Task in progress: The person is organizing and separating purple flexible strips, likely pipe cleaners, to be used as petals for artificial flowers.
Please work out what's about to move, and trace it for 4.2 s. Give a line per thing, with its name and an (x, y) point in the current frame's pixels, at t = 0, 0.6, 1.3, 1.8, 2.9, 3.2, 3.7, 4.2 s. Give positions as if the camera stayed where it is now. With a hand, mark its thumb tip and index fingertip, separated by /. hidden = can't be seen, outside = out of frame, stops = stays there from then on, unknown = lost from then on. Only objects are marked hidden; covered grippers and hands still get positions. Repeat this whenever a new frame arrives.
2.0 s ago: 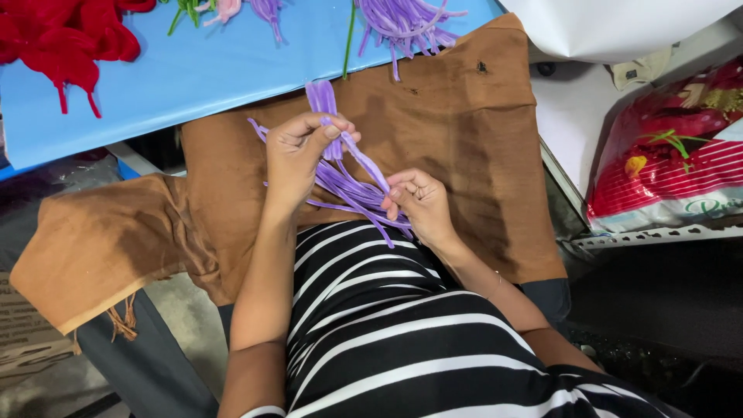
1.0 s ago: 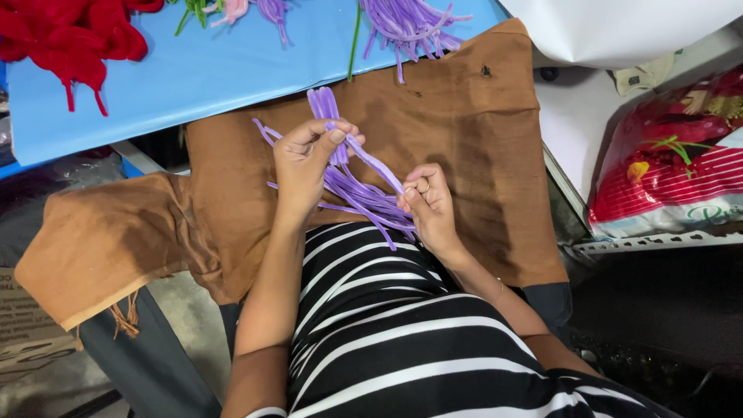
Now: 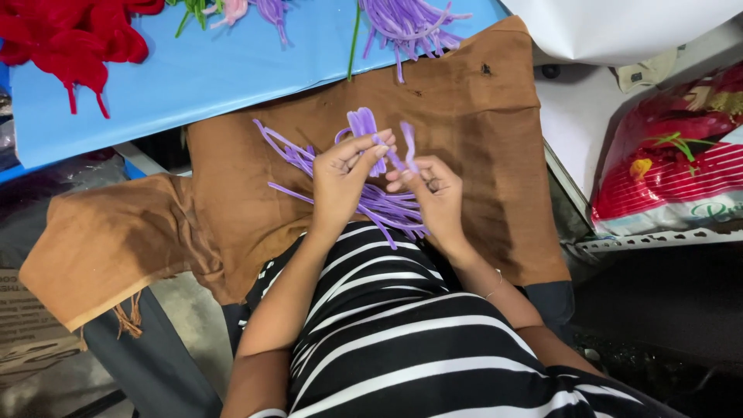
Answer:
folded bunch of purple pipe cleaners: (376, 149) (384, 156) (406, 171) (415, 192) (452, 172) (432, 143) stops
left hand: (380, 149)/(384, 133) (385, 168)/(397, 159) (401, 187)/(421, 183) (408, 211)/(426, 210) (425, 205)/(445, 209) (409, 186)/(427, 184) (410, 193)/(432, 183) (410, 194)/(430, 190)
right hand: (405, 170)/(400, 164) (449, 165)/(442, 159) (441, 174)/(433, 169) (418, 184)/(400, 181) (524, 100)/(494, 110) (430, 157)/(410, 149) (431, 162)/(417, 163) (436, 157)/(417, 162)

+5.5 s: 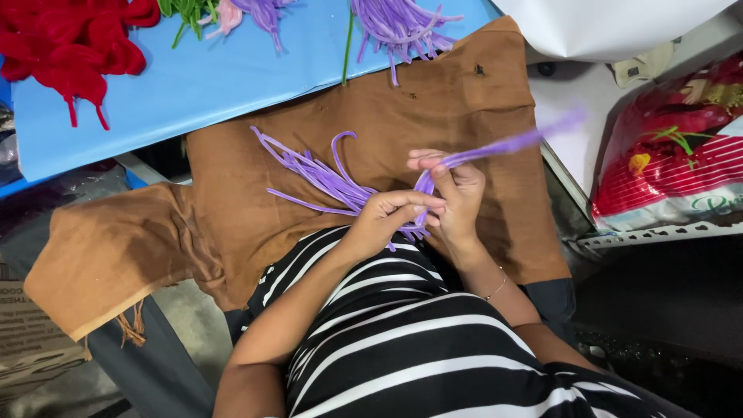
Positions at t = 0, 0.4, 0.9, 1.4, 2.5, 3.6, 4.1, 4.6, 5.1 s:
folded bunch of purple pipe cleaners: (432, 174) (441, 162) (429, 150) (419, 160) (431, 164) (427, 173) (420, 202) (410, 190) (409, 186)
left hand: (421, 207)/(439, 203) (422, 197)/(443, 197) (410, 187)/(414, 165) (408, 185)/(414, 185) (408, 192)/(418, 197) (393, 179)/(396, 158) (397, 197)/(405, 191) (386, 183)/(390, 181) (391, 175)/(391, 170)
right hand: (437, 163)/(425, 162) (456, 142)/(439, 151) (429, 149)/(416, 151) (413, 164)/(403, 163) (477, 127)/(471, 124) (581, 108)/(524, 114) (416, 194)/(413, 198) (410, 190)/(404, 200) (409, 186)/(413, 196)

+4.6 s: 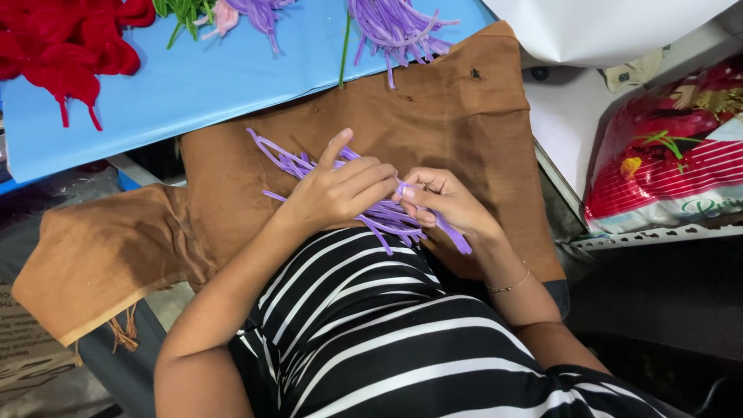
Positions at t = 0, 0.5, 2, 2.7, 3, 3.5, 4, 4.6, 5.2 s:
folded bunch of purple pipe cleaners: (406, 192) (405, 188) (402, 183) (380, 176) (383, 150) (414, 133) (382, 177) (369, 198) (376, 177)
left hand: (383, 184)/(386, 183) (387, 177)/(387, 172) (375, 170)/(383, 169) (370, 184)/(367, 180) (380, 151)/(393, 99) (338, 168)/(340, 159) (344, 155)/(358, 150) (333, 153)/(353, 155) (383, 179)/(378, 156)
right hand: (406, 192)/(400, 202) (405, 187)/(409, 198) (400, 168)/(397, 185) (380, 196)/(385, 184) (387, 165)/(386, 174) (425, 123)/(399, 127) (387, 186)/(373, 192) (375, 218)/(376, 230) (382, 201)/(373, 206)

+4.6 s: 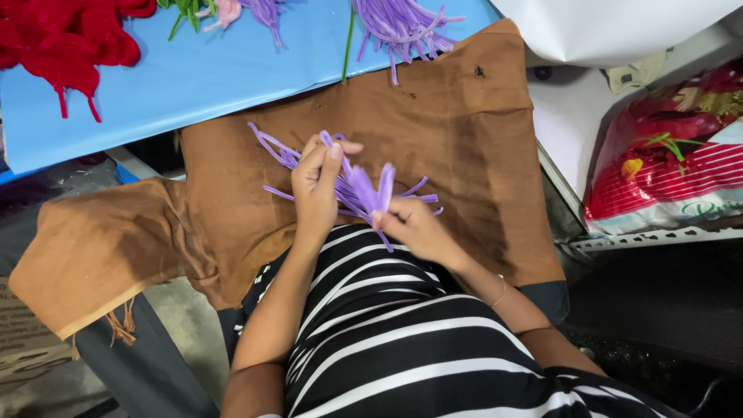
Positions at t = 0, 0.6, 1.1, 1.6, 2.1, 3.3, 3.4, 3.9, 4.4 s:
folded bunch of purple pipe cleaners: (371, 194) (379, 173) (384, 176) (384, 183) (391, 174) (372, 183) (373, 182) (383, 166) (385, 161)
left hand: (337, 148)/(356, 150) (385, 175)/(380, 153) (371, 166)/(374, 148) (372, 172)/(379, 159) (362, 162)/(365, 153) (364, 160)/(381, 153) (364, 160)/(381, 154) (375, 166)/(338, 131) (389, 179)/(399, 158)
right hand: (377, 215)/(377, 227) (384, 198)/(375, 202) (395, 188)/(377, 191) (391, 197)/(378, 214) (403, 182)/(386, 196) (377, 198)/(371, 201) (377, 199)/(370, 204) (391, 181)/(377, 190) (388, 186)/(381, 198)

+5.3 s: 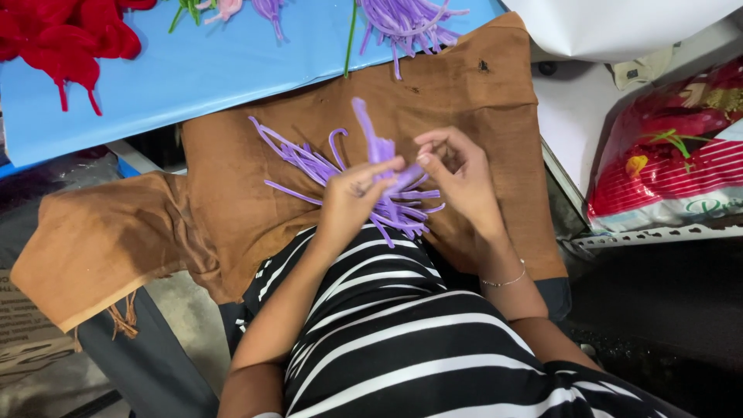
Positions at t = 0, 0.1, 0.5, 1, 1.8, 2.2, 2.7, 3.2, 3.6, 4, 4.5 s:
left hand: (392, 178)/(400, 158) (386, 175)/(390, 153) (397, 184)/(393, 152) (397, 183)/(395, 156) (382, 168)/(379, 144) (401, 187)/(407, 172) (402, 185)/(408, 174) (407, 188)/(411, 180) (404, 193)/(412, 174) (403, 192)/(410, 180) (395, 192)/(405, 183)
right hand: (419, 160)/(420, 145) (419, 161)/(423, 149) (421, 157)/(421, 157) (413, 160)/(413, 154) (409, 162)/(412, 139) (422, 159)/(426, 157) (425, 155)/(428, 149) (416, 164)/(414, 161) (415, 166)/(413, 156) (421, 154)/(434, 132) (411, 172)/(408, 164)

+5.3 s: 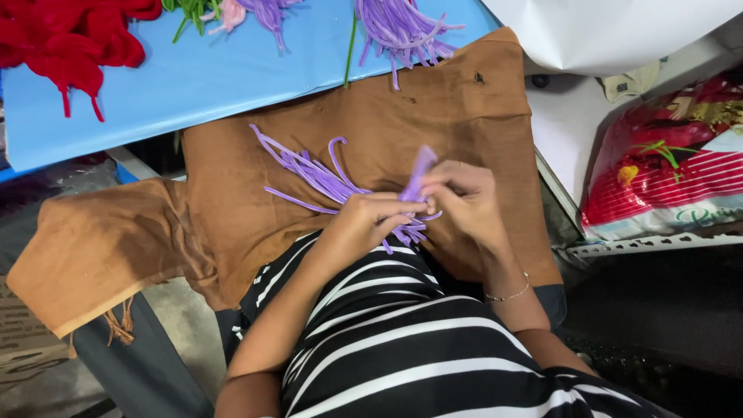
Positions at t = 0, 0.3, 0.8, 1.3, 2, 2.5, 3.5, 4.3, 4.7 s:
folded bunch of purple pipe cleaners: (412, 194) (363, 160) (394, 181) (401, 193) (417, 232) (419, 241) (400, 192) (403, 198) (406, 211)
left hand: (409, 221)/(424, 204) (376, 179)/(375, 150) (398, 208)/(409, 184) (402, 224)/(418, 195) (415, 273)/(443, 236) (411, 281)/(442, 248) (401, 220)/(417, 201) (411, 221)/(421, 207) (412, 225)/(430, 209)
right hand: (426, 190)/(422, 181) (407, 205)/(390, 199) (426, 172)/(425, 168) (421, 185)/(421, 176) (440, 234)/(413, 207) (442, 243)/(422, 223) (418, 188)/(414, 175) (420, 192)/(420, 180) (421, 201)/(412, 190)

